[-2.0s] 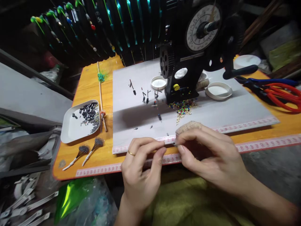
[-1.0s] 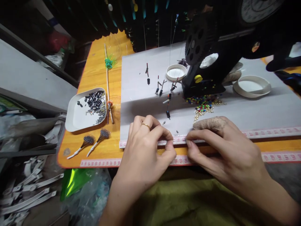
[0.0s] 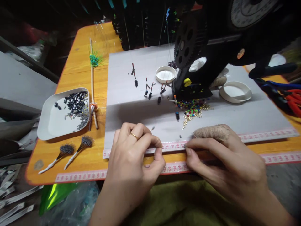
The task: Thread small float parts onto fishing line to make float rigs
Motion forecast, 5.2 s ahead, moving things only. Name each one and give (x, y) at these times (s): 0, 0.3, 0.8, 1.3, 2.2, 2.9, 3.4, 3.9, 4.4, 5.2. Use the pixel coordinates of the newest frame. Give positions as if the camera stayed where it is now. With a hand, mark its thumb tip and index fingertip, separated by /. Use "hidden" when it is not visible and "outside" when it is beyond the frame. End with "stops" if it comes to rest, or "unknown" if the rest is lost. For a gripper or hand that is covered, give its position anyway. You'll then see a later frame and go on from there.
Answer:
fishing line rig with black float parts: (177, 116) (170, 118) (178, 115) (168, 119) (173, 138) (167, 138) (165, 131) (166, 136) (189, 146) (187, 139)
left hand: (153, 147)/(159, 150) (153, 147)/(159, 151) (153, 148)/(159, 151) (158, 155)/(168, 162) (196, 155)/(216, 155) (190, 170)/(198, 156) (192, 184)/(212, 194) (186, 194)/(203, 211) (213, 181)/(240, 200) (234, 191)/(235, 192)
right hand: (190, 144)/(187, 147) (189, 145)/(188, 147) (188, 146)/(186, 146) (198, 151)/(198, 154) (230, 217)/(221, 212) (212, 202)/(219, 220) (226, 185)/(221, 192) (217, 202)/(227, 216) (229, 220)/(211, 199) outside

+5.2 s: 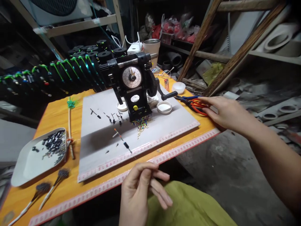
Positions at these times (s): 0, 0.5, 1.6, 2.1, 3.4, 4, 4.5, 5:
red-handled cutters: (198, 106) hidden (177, 213) (176, 212) (208, 112) (191, 106) stops
fishing line rig with black float parts: (126, 145) (123, 143) (117, 147) (120, 146) (116, 125) hidden hidden hidden
left hand: (151, 166)/(157, 169) (135, 165)/(148, 166) (130, 173)/(141, 177) (131, 175)/(143, 179) (130, 170)/(139, 178) (101, 165)/(110, 178) (98, 98)/(100, 96) (88, 135)/(103, 136)

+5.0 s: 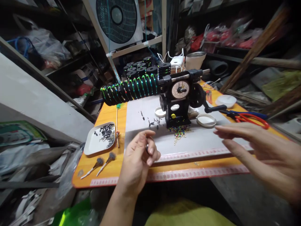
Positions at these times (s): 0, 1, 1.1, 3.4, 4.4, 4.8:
fishing line rig with black float parts: (147, 147) (159, 148) (159, 145) (156, 143) (152, 145) (153, 145)
left hand: (146, 131)/(155, 134) (176, 200)/(187, 225) (172, 192)/(178, 199) (101, 143)/(101, 143) (148, 185)/(146, 182) (154, 187)/(148, 180)
right hand: (223, 142)/(216, 131) (153, 146)/(157, 160) (153, 145)/(154, 157) (155, 184)/(145, 186) (160, 192)/(161, 206) (160, 190)/(164, 205)

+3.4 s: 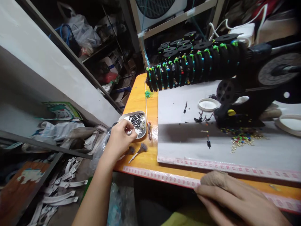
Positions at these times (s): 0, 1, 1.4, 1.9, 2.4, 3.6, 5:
fishing line rig with black float parts: (208, 144) (211, 148) (211, 147) (215, 148) (210, 139) (203, 141) (217, 153)
left hand: (132, 131)/(133, 131) (211, 202)/(204, 194) (218, 205)/(205, 192) (212, 215)/(230, 214) outside (236, 214)/(205, 185) (239, 210)/(254, 217)
right hand: (206, 195)/(193, 194) (227, 215)/outside (227, 212)/outside (223, 210)/(225, 221) (244, 157)/(235, 140) (246, 213)/(242, 202) (263, 216)/(264, 208)

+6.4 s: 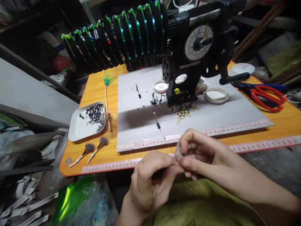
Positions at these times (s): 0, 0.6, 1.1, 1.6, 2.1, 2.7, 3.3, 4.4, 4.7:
fishing line rig with black float parts: (159, 126) (159, 125) (159, 123) (172, 128) (167, 133) (155, 133) (154, 131) (150, 131) (151, 133)
left hand: (177, 170)/(176, 163) (171, 167)/(172, 159) (169, 159)/(158, 155) (171, 154)/(177, 155) (183, 151)/(200, 148) (168, 153)/(179, 160) (163, 146)/(172, 152) (156, 145)/(164, 151) (158, 147)/(165, 153)
right hand: (179, 159)/(185, 159) (175, 159)/(181, 157) (187, 162)/(189, 159) (206, 164)/(220, 169) (211, 150)/(213, 157) (197, 160)/(181, 158) (196, 149)/(196, 152) (192, 148)/(180, 133) (187, 145)/(172, 146)

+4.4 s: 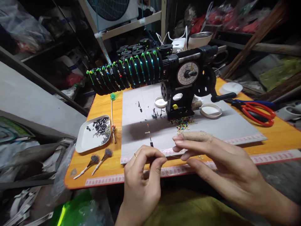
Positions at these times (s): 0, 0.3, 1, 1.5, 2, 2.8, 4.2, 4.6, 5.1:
fishing line rig with black float parts: (151, 144) (152, 145) (153, 145) (152, 145) (150, 142) (162, 144) (151, 138) (159, 140) (156, 140)
left hand: (158, 156)/(164, 163) (159, 159)/(166, 165) (159, 156)/(164, 164) (161, 160)/(169, 168) (159, 154)/(165, 159) (177, 154)/(178, 161) (161, 147)/(166, 154) (171, 150)/(171, 155) (164, 148)/(166, 156)
right hand: (189, 160)/(177, 146) (184, 157)/(171, 158) (190, 156)/(181, 150) (199, 157)/(185, 159) (194, 157)/(185, 153) (182, 155)/(183, 160) (189, 154)/(175, 154) (180, 147)/(175, 153) (174, 151)/(170, 154)

